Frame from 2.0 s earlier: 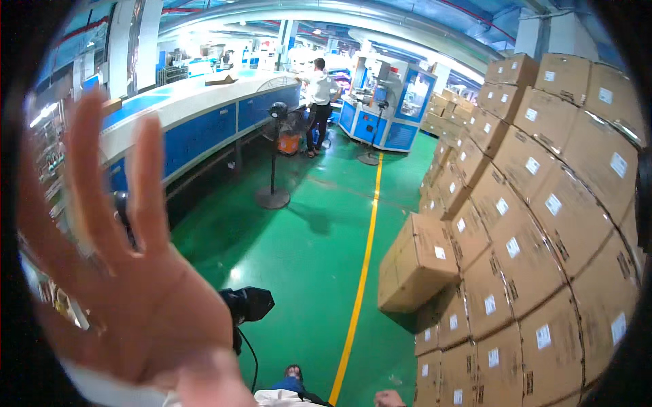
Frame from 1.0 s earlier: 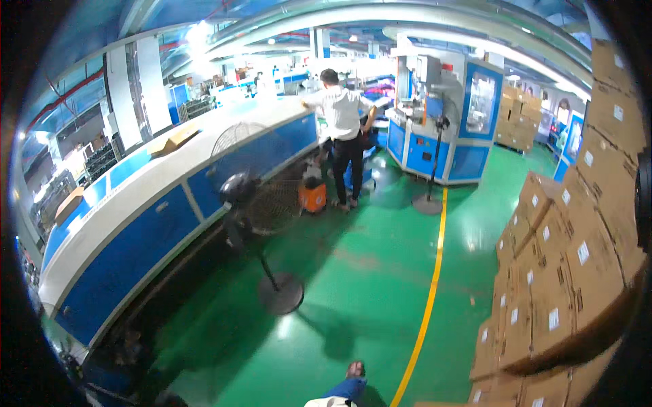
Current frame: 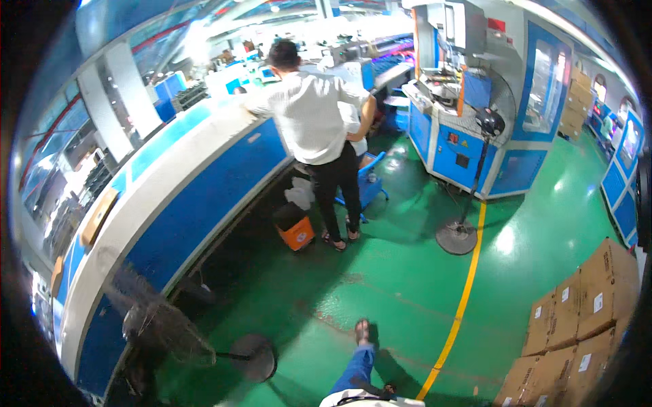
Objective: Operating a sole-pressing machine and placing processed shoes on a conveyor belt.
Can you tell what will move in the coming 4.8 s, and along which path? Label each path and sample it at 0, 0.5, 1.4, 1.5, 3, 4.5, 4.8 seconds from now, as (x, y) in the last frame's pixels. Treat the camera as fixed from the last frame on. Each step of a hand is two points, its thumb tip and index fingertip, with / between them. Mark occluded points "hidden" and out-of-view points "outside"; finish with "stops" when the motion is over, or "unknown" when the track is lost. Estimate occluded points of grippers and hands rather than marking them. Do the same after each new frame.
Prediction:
left hand: (292, 403)/(292, 399) (360, 287)/(365, 285) (393, 201)/(391, 205) (395, 201)/(393, 204) (421, 109)/(423, 110) (343, 51)/(343, 52) (308, 46)/(304, 47)
right hand: (402, 396)/(400, 392) (432, 320)/(432, 319) (443, 221)/(445, 223) (444, 221)/(446, 223) (433, 124)/(433, 127) (368, 64)/(366, 63) (360, 66)/(359, 64)

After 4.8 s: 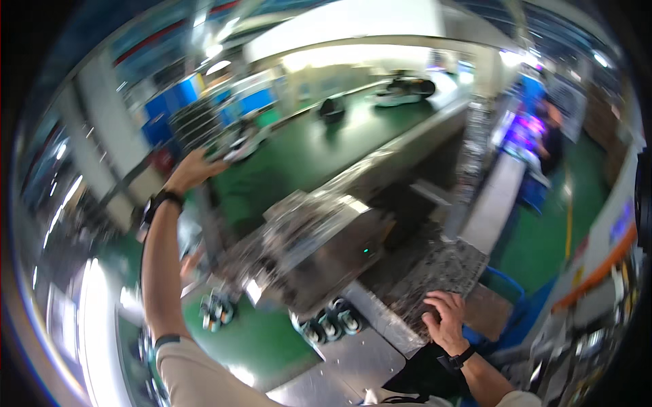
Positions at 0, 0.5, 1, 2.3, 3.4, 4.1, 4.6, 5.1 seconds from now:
black and turquoise sneaker: (242, 142) (246, 137) (472, 218) hidden hidden hidden hidden hidden
black and turquoise sneaker: hidden hidden hidden hidden (486, 392) (251, 340) (229, 300) hidden
black and turquoise sneaker: hidden hidden hidden hidden hidden (316, 130) (358, 103) (332, 116)
left hand: (224, 165)/(217, 163) (246, 158)/(229, 146) (436, 217)/(483, 181) unknown
right hand: (426, 314)/(429, 302) (419, 321)/(423, 311) (506, 299)/(568, 241) unknown

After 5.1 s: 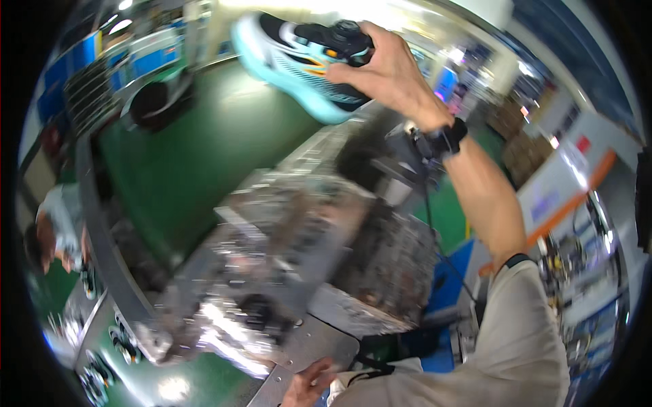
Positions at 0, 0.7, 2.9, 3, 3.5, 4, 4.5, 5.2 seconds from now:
black and turquoise sneaker: (304, 65) (537, 361) hidden hidden hidden hidden hidden hidden
black and turquoise sneaker: hidden hidden outside (331, 406) (232, 362) hidden hidden hidden
black and turquoise sneaker: (158, 100) (158, 100) (158, 100) (158, 100) (158, 100) (232, 71) (360, 54) (546, 363)
left hand: (328, 376)/(329, 358) (532, 368)/(534, 357) (334, 406)/(332, 406) (320, 403)/(318, 403) (243, 367)/(231, 366) (245, 368)/(249, 365) (327, 361)/(326, 348) (541, 364)/(541, 357)
right hand: (334, 82)/(348, 49) (526, 374)/(539, 367) (469, 354)/(471, 350) (469, 352)/(470, 348) (459, 203)/(453, 194) (145, 131)/(156, 94) (417, 54)/(400, 41) (538, 378)/(544, 373)

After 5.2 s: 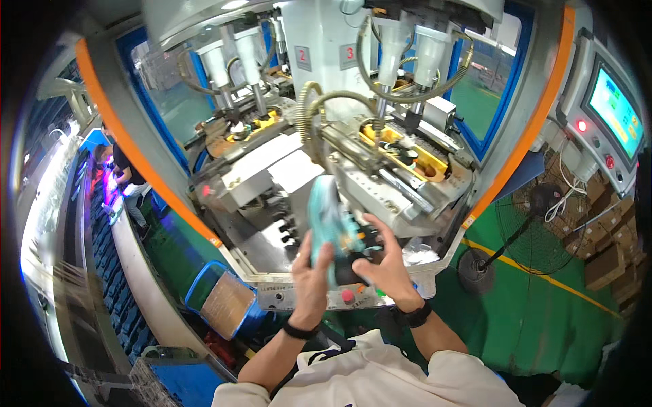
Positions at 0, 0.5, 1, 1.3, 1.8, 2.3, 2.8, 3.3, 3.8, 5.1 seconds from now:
black and turquoise sneaker: (338, 232) (464, 200) (372, 170) (344, 183) (344, 179) hidden hidden hidden hidden hidden
black and turquoise sneaker: (400, 155) (369, 166) (341, 181) (254, 262) (276, 383) outside outside hidden hidden hidden
black and turquoise sneaker: hidden hidden hidden hidden hidden hidden hidden hidden outside (469, 177)
left hand: (330, 250)/(325, 233) (385, 180)/(365, 179) (338, 212)/(338, 213) (263, 311)/(255, 300) (299, 390)/(299, 389) outside outside outside outside (373, 180)/(354, 173)
right hand: (360, 259)/(368, 220) (471, 206)/(479, 191) (373, 160)/(382, 158) (343, 173)/(349, 162) (323, 286)/(320, 284) (211, 306)/(210, 303) unknown

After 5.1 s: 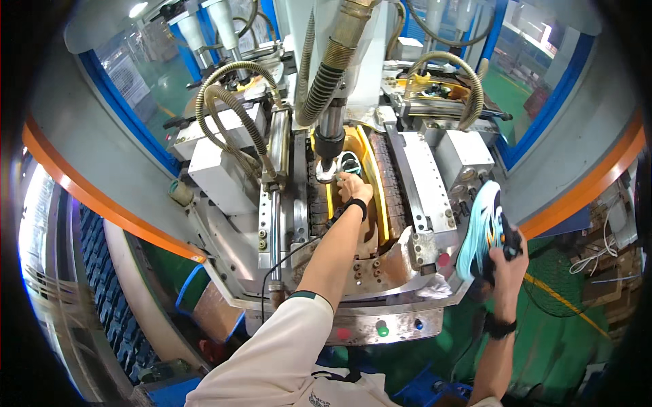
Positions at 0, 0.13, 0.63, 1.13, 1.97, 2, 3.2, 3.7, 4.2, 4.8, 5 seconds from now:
black and turquoise sneaker: (487, 232) (451, 190) (328, 178) (318, 196) hidden hidden hidden hidden hidden hidden hidden
black and turquoise sneaker: (348, 170) (339, 188) (217, 337) outside outside outside outside outside outside stops
left hand: (365, 188)/(341, 176) (342, 191)/(335, 185) (227, 369)/(218, 346) outside outside outside outside outside unknown
right hand: (496, 250)/(510, 227) (461, 198)/(470, 179) (329, 171)/(341, 162) (294, 304)/(291, 301) unknown

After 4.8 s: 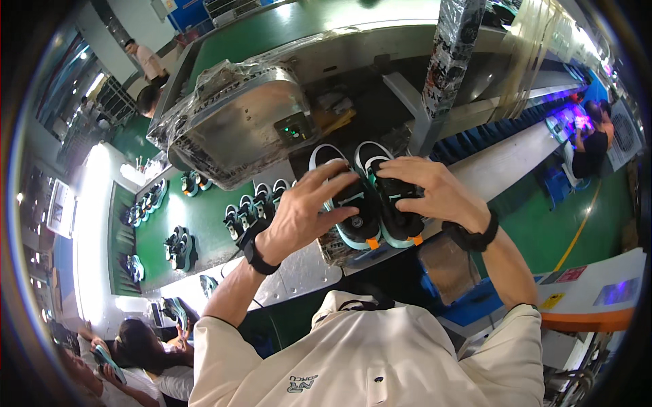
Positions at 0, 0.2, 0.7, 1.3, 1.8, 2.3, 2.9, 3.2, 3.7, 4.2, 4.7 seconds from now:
pair of black and turquoise sneakers: (368, 196) (364, 193) (366, 195) (369, 194) (366, 193) (508, 242) (457, 279) (457, 282) (457, 282) (457, 282) hidden
black and turquoise sneaker: hidden hidden hidden hidden hidden hidden hidden hidden outside outside (484, 376)
left hand: (351, 211)/(354, 175) (348, 194)/(356, 175) (346, 166)/(350, 164) (347, 162)/(349, 160) (334, 200)/(336, 166) (358, 219)/(352, 192) (343, 216)/(330, 190) (356, 244)/(353, 210) (372, 264)/(378, 229) (334, 228)/(349, 205) (475, 363)/(487, 369)
right hand: (404, 197)/(387, 165) (403, 201)/(385, 172) (394, 165)/(379, 159) (393, 167)/(378, 163) (374, 229)/(371, 226) (512, 264)/(513, 254) (440, 293)/(441, 292) (471, 268)/(471, 259) (329, 10)/outside outside outside

